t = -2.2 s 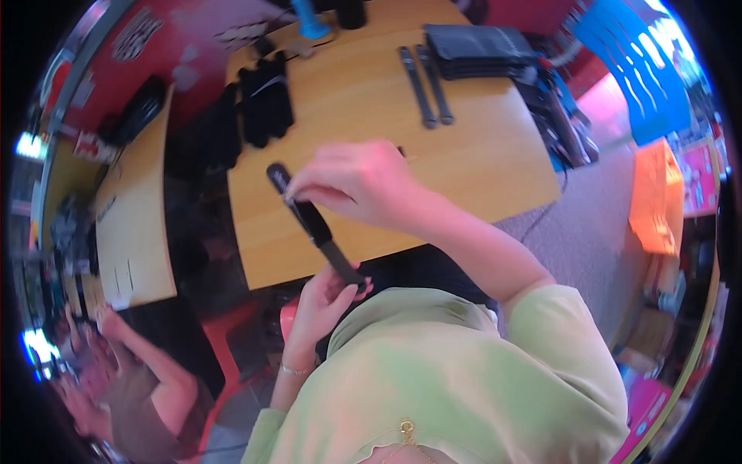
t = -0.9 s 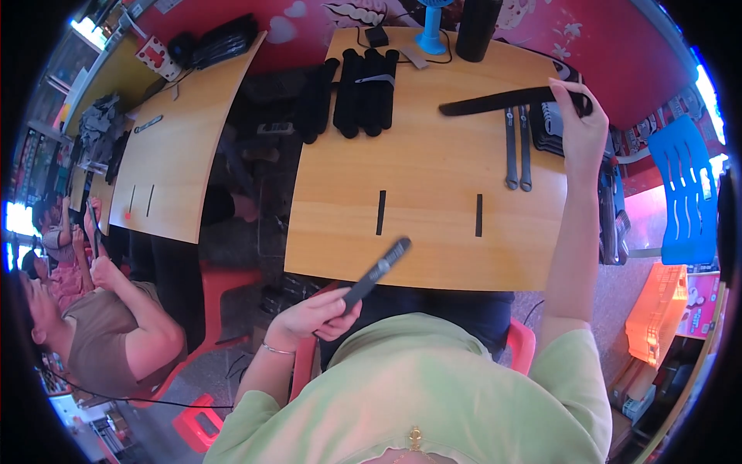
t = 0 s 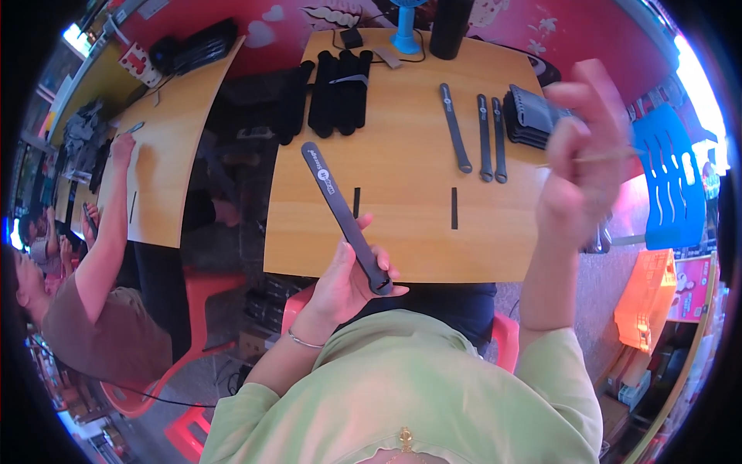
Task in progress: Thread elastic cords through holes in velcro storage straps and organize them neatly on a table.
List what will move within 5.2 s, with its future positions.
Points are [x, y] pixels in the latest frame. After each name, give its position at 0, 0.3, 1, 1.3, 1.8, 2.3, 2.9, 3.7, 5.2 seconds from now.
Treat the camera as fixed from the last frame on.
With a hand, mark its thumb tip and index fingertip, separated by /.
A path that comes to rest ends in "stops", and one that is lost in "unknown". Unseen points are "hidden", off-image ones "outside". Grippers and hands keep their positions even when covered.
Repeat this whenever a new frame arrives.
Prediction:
stack of gray velcro straps: [344, 217] [368, 220] [367, 217] [358, 207] [335, 192] [285, 191] [279, 204] [315, 287] [305, 167]
gray velcro strap: [454, 129] [454, 129] [454, 129] [459, 126] [471, 129] [466, 142] stops
thin wooden stick: [591, 158] [659, 189] hidden hidden hidden [390, 229] [386, 227] [378, 232] [371, 213]
left hand: [346, 238]/[373, 214] [373, 253]/[387, 215] [389, 265]/[390, 218] [380, 259]/[384, 218] [372, 243]/[370, 199] [356, 213]/[349, 188] [364, 218]/[345, 194] [367, 228]/[343, 215] [369, 225]/[362, 193]

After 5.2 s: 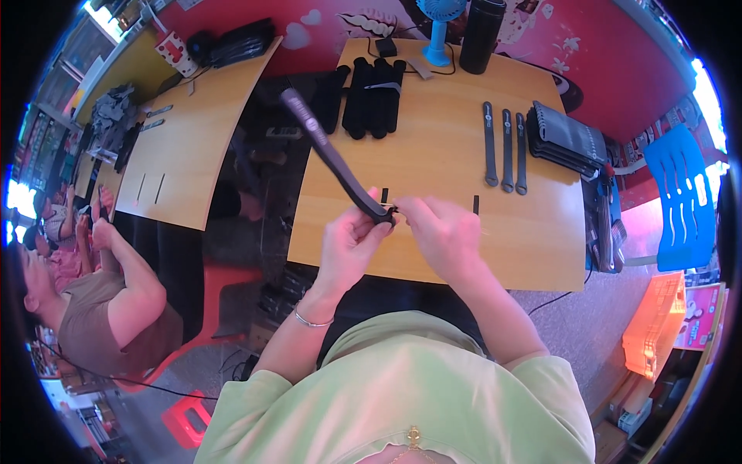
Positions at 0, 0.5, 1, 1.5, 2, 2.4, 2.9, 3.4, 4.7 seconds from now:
stack of gray velcro straps: [334, 162] [373, 166] [360, 137] [360, 165] [412, 231] [373, 213] [378, 223] [399, 236] [343, 215]
gray velcro strap: hidden [373, 164] [360, 134] [360, 163] [415, 206] [380, 196] [372, 195] [458, 196] [439, 127]
thin wooden stick: [394, 209] [394, 208] [398, 212] [403, 218] [408, 221] [412, 224] [418, 227] hidden hidden
left hand: [391, 221]/[386, 191] [394, 217]/[405, 215] [376, 237]/[387, 225] [404, 219]/[412, 227] [413, 275]/[411, 284] [376, 210]/[385, 183] [388, 212]/[391, 197] [381, 254]/[395, 264] [346, 227]/[366, 213]
right hand: [417, 215]/[409, 204] [412, 209]/[411, 204] [446, 165]/[446, 160] [418, 219]/[420, 213] [458, 162]/[460, 157] [439, 247]/[427, 239] [404, 252]/[410, 212] [493, 159]/[491, 158] [448, 154]/[452, 148]

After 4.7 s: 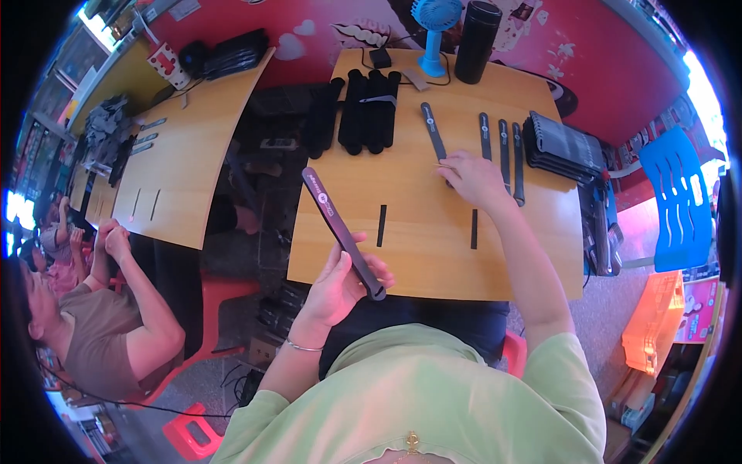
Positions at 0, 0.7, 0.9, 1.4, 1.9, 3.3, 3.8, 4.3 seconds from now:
stack of gray velcro straps: [343, 235] [354, 243] [358, 240] [362, 235] [347, 207] [331, 290] [314, 267] [307, 230]
gray velcro strap: [437, 142] [466, 146] [465, 147] [467, 149] [468, 155] stops
thin wooden stick: hidden hidden hidden hidden hidden [399, 247] [399, 237] [390, 233]
left hand: [346, 247]/[367, 233] [351, 250]/[375, 231] [363, 251]/[380, 229] [385, 267]/[386, 229] [389, 241]/[386, 209] [389, 243]/[371, 231] [385, 240]/[365, 223] [382, 239]/[364, 208]
right hand: [446, 170]/[450, 162] [475, 169]/[479, 159] [495, 165]/[493, 157] [482, 171]/[473, 162] [449, 232]/[437, 210] [407, 251]/[405, 224] [410, 240]/[407, 216] [405, 240]/[400, 219]

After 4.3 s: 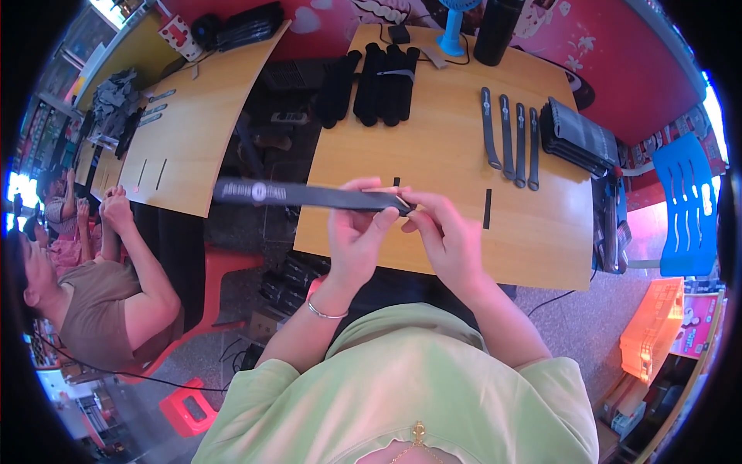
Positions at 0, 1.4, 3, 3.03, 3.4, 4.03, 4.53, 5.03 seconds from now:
stack of gray velcro straps: [319, 196] [353, 139] [347, 233] [347, 231] [361, 234] [382, 211] [397, 219] [367, 262]
gray velcro strap: [319, 195] [352, 137] [355, 235] [355, 234] [362, 234] [383, 210] [401, 213] [498, 78]
thin wooden stick: [405, 203] [399, 207] hidden hidden hidden [435, 225] [514, 122] [560, 51]
left hand: [396, 209]/[379, 177] [399, 206]/[392, 170] [409, 246]/[412, 197] [408, 248]/[411, 198] [352, 262]/[404, 204] [385, 216]/[393, 185] [397, 233]/[417, 217] [344, 292]/[372, 278]
right hand: [419, 212]/[416, 189] [410, 210]/[407, 205] [426, 237]/[418, 224] [426, 237]/[419, 224] [447, 235]/[433, 222] [418, 271]/[425, 216] [433, 208]/[427, 204] [536, 56]/[534, 57]

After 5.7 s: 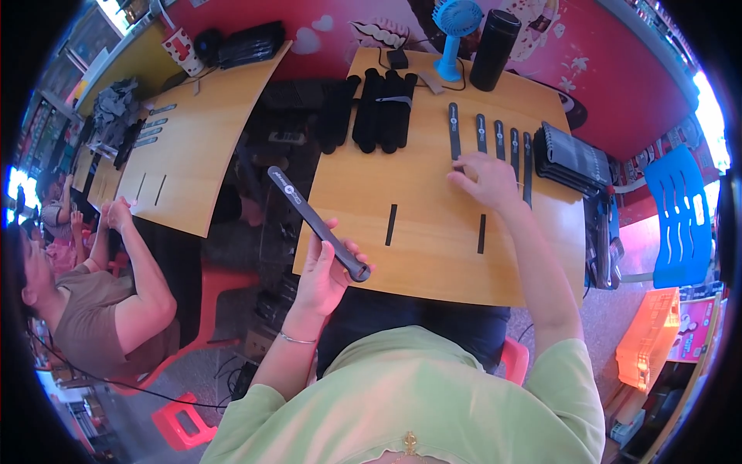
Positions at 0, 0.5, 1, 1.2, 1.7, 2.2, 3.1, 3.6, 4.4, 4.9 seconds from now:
stack of gray velcro straps: [319, 226] [343, 231] [370, 207] [364, 205] [322, 207] [314, 227] [333, 208] [350, 171] [345, 176] [339, 187]
gray velcro strap: hidden hidden hidden hidden hidden hidden [333, 207] [350, 170] [345, 174] [339, 185]
thin wooden stick: hidden hidden [440, 262] [441, 263] [426, 248] [419, 248] [417, 239] [409, 237] [398, 234] [386, 229]
left hand: [327, 238]/[338, 218] [344, 238]/[363, 227] [382, 219]/[391, 209] [399, 236]/[396, 208] [396, 235]/[376, 203] [400, 240]/[376, 215] [401, 237]/[389, 199] [402, 232]/[391, 226] [398, 242]/[392, 239] [388, 248]/[382, 249]
right hand: [460, 172]/[465, 161] [475, 163]/[473, 149] [421, 273]/[422, 243] [425, 268]/[427, 242] [443, 256]/[436, 243] [430, 255]/[435, 250] [427, 242]/[426, 219] [415, 237]/[408, 223] [411, 242]/[403, 225] [416, 232]/[401, 219]

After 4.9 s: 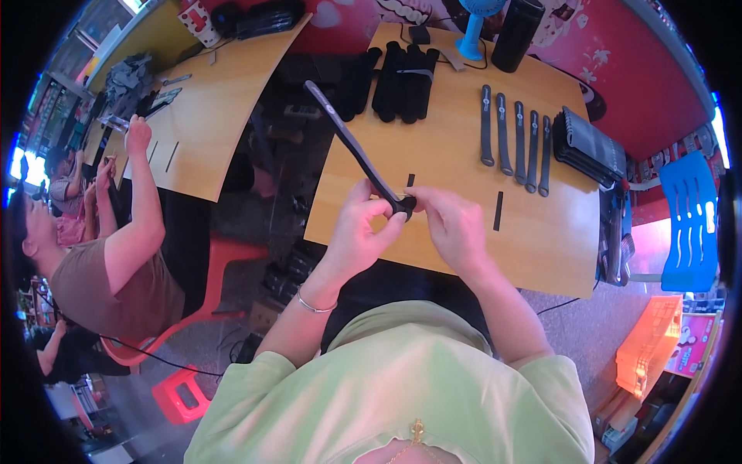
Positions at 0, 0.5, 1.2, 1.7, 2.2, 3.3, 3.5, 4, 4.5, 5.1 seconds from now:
stack of gray velcro straps: [357, 151] [399, 208] [409, 193] [426, 215] [369, 215] [349, 173] [357, 168] [349, 170] [339, 178] [329, 203]
gray velcro strap: [357, 148] [402, 191] [413, 181] [495, 137] [496, 46] [470, 105] [465, 118] stops
thin wooden stick: [402, 196] hidden hidden [544, 94] hidden hidden [444, 199] [445, 221] [439, 216] [430, 216]
left hand: [404, 215]/[397, 217] [398, 261]/[401, 250] [419, 204]/[429, 182] [411, 251]/[426, 243] [357, 234]/[384, 238] [360, 190]/[379, 166] [383, 192]/[386, 160] [419, 203]/[408, 170] [416, 206]/[404, 172] [416, 209]/[403, 177]
right hand: [432, 202]/[419, 187] [463, 189]/[444, 172] [436, 229]/[439, 195] [523, 100]/[516, 99] [524, 35]/[524, 32] [466, 151]/[464, 122] [453, 200]/[444, 170] [461, 225]/[461, 218] [454, 224]/[454, 215] [438, 229]/[442, 220]

